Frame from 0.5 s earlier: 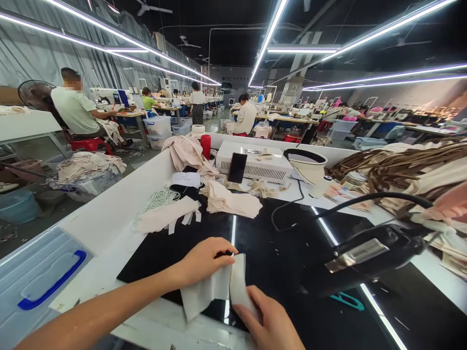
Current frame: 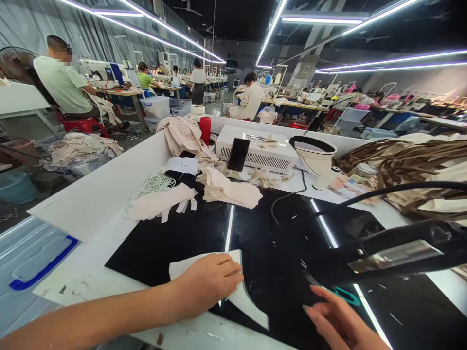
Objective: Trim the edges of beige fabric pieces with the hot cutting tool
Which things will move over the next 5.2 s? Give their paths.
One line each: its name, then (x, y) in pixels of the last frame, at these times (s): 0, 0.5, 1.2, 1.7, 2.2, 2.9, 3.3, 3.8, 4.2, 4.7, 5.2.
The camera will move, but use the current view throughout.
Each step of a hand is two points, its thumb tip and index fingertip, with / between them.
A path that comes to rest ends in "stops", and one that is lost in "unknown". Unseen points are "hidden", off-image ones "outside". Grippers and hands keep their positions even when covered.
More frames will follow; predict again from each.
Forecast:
beige fabric piece: (223, 282) (224, 285) (227, 290) (228, 290) (227, 295) (224, 292) (224, 293) (224, 294) (224, 294) (221, 279) (207, 269)
black hot cutting tool: (390, 255) (377, 243) (272, 208) (263, 209) (264, 206) (274, 202) (271, 205) (269, 205) (263, 206) (292, 237) (343, 278)

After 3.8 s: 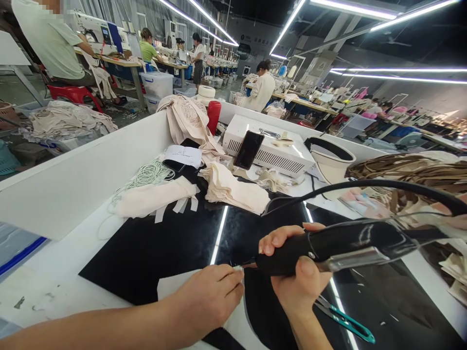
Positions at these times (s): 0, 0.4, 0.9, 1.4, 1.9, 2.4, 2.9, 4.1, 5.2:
beige fabric piece: (223, 316) (222, 316) (220, 297) (203, 281) (202, 280) (203, 279) (203, 278) (205, 282) (206, 282)
black hot cutting tool: (336, 249) (329, 250) (405, 326) outside outside outside outside outside outside
left hand: (237, 288)/(241, 287) (239, 289)/(242, 287) (226, 276)/(236, 275) outside/(261, 330) outside/(254, 321) outside/(254, 321) outside/(254, 321) (245, 345)/(242, 328) (244, 341)/(236, 329)
right hand: (303, 256)/(304, 228) (300, 261)/(301, 229) outside/(374, 284) outside/(429, 344) outside/(410, 330) outside/(387, 316) outside/(392, 330) outside/(386, 318) outside/(394, 326)

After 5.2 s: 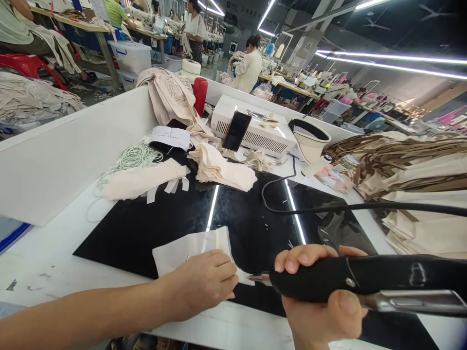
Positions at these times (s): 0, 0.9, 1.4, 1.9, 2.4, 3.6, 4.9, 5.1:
beige fabric piece: (200, 252) (199, 251) (218, 260) (216, 256) (221, 265) (204, 272) (199, 282) (201, 282)
black hot cutting tool: (369, 283) (370, 296) (384, 286) (368, 278) (362, 256) (326, 230) (314, 248) (319, 250)
left hand: (234, 291)/(227, 283) (234, 291)/(228, 283) (220, 249)/(224, 253) (206, 246)/(217, 250) (209, 264)/(212, 271) (218, 266)/(229, 250) (218, 271)/(237, 246) (218, 265)/(231, 245)
right hand: (343, 286)/(343, 252) (341, 295)/(344, 260) (344, 283)/(349, 253) (329, 274)/(341, 251) (324, 256)/(338, 237) (296, 236)/(304, 224) (284, 254)/(293, 237) (288, 258)/(298, 238)

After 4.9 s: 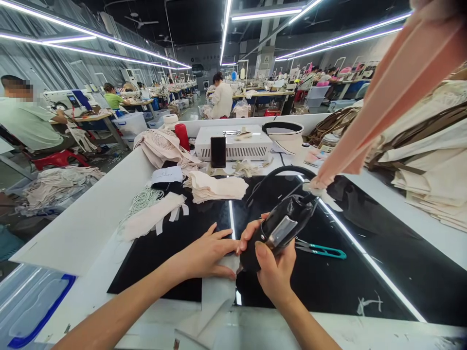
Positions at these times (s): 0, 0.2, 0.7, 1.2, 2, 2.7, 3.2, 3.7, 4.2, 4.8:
beige fabric piece: (217, 297) (218, 296) (227, 282) (226, 285) (221, 291) (222, 289) (222, 290) (222, 291) (222, 295) (223, 296)
black hot cutting tool: (277, 228) (278, 228) (285, 228) (299, 234) (296, 248) (255, 213) (262, 217) (270, 219) (269, 217) (279, 224)
left hand: (233, 283)/(244, 253) (230, 276)/(236, 253) (219, 285)/(231, 286) (220, 264)/(231, 258) (218, 267)/(226, 267) (218, 268)/(227, 268) (219, 269)/(226, 267) (219, 268)/(226, 268) (221, 273)/(229, 273) (221, 272)/(230, 273)
right hand: (255, 241)/(262, 225) (255, 242)/(264, 224) (248, 242)/(259, 225) (262, 249)/(272, 223) (270, 256)/(278, 229) (233, 219)/(244, 206) (239, 222)/(249, 208) (245, 224)/(254, 212) (243, 227)/(252, 213) (250, 229)/(259, 214)

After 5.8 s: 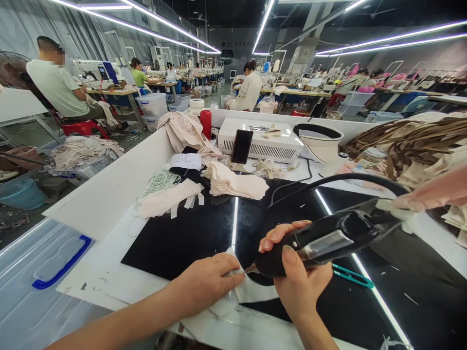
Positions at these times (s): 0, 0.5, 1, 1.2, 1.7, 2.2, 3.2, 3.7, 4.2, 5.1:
beige fabric piece: (233, 295) (235, 295) (230, 278) (232, 280) (232, 281) (231, 281) (246, 297) (243, 236) (242, 198) (234, 184)
black hot cutting tool: (321, 240) (337, 252) (377, 278) (378, 280) (367, 274) (356, 269) (351, 253) hidden hidden hidden
left hand: (236, 279)/(245, 279) (235, 280)/(244, 279) (248, 292)/(255, 293) (247, 294)/(254, 295) (247, 294)/(255, 295) (249, 298)/(256, 295) (244, 289)/(251, 289) unknown
right hand: (283, 242)/(295, 228) (296, 249)/(308, 233) (325, 275)/(336, 250) (326, 275)/(339, 251) (318, 271)/(329, 247) (308, 268)/(319, 245) (302, 260)/(322, 235) unknown

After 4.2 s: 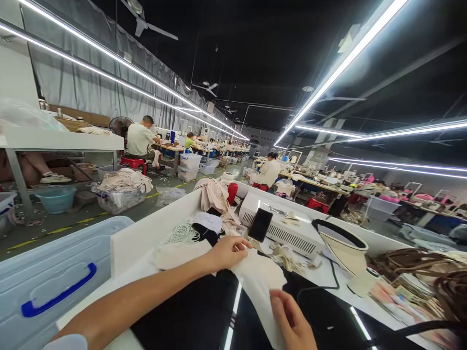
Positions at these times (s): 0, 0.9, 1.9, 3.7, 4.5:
beige fabric piece: (259, 282) (251, 260) (254, 263) stops
beige fabric piece: (179, 255) (179, 255) (219, 325) outside outside
left hand: (247, 255)/(252, 251) (225, 239)/(223, 233) (225, 297)/(217, 305) outside outside

